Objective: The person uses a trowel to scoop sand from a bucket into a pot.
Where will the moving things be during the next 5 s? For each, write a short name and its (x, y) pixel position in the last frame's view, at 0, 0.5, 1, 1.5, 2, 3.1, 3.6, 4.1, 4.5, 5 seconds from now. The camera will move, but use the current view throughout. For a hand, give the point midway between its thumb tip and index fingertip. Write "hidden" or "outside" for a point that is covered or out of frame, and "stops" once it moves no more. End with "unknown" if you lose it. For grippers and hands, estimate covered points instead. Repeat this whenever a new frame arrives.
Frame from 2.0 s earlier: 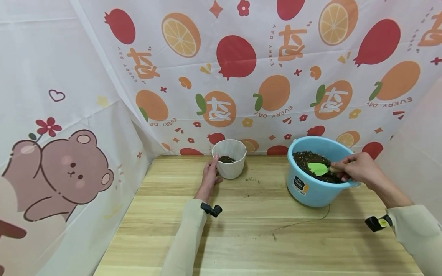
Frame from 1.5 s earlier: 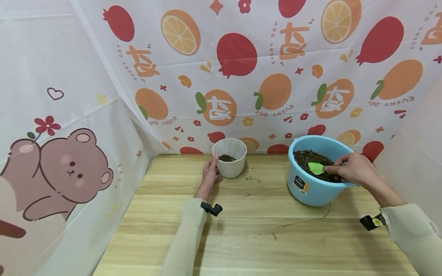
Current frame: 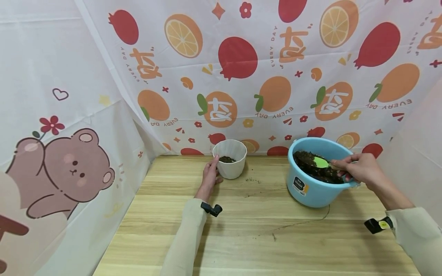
green trowel with wooden handle: (324, 163) (327, 162) (330, 159) (331, 157) (331, 155) (318, 147) (305, 143) (289, 140) (277, 140) (263, 142)
right hand: (324, 166) (327, 165) (330, 163) (332, 161) (330, 158) (319, 150) (305, 145) (289, 141) (276, 142) (261, 144)

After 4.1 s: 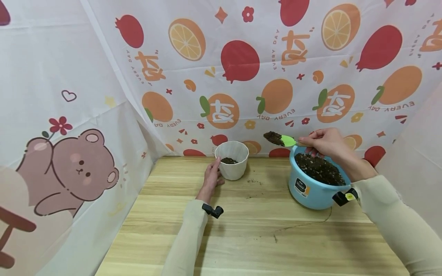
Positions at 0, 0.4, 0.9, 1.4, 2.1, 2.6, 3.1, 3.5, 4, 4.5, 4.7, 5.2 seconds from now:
green trowel with wooden handle: (291, 142) (278, 142) (265, 143) (257, 145) (250, 149) (247, 151) (246, 153) (245, 155) (244, 156) stops
right hand: (290, 143) (277, 143) (263, 145) (253, 147) (246, 150) (243, 152) (242, 154) (241, 155) (240, 155) stops

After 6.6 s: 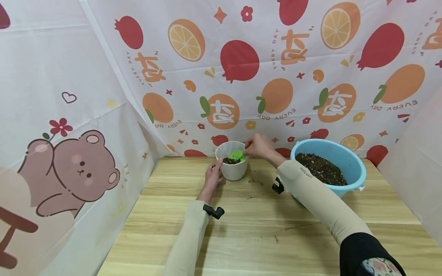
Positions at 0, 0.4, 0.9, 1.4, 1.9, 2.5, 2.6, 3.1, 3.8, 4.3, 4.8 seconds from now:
green trowel with wooden handle: (238, 154) (238, 155) (239, 155) (239, 155) (239, 149) (239, 143) (240, 142) (250, 136) (276, 134) (298, 133) (308, 136)
right hand: (233, 153) (231, 151) (231, 150) (231, 149) (231, 144) (234, 139) (236, 137) (250, 132) (281, 131) (303, 131) (315, 135)

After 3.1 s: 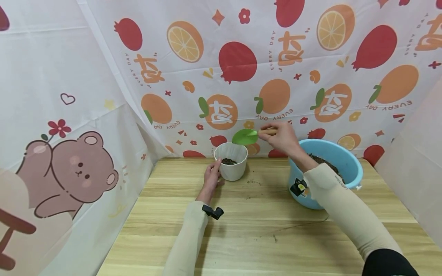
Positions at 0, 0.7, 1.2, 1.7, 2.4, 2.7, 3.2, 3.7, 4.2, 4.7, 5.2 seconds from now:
green trowel with wooden handle: (249, 136) (274, 134) (295, 133) (305, 136) (324, 143) (329, 147) (336, 155) (339, 160) (338, 164) (336, 166) (332, 168)
right hand: (248, 132) (278, 131) (300, 131) (312, 135) (332, 142) (336, 146) (343, 152) (345, 156) (343, 160) (339, 163) (335, 165)

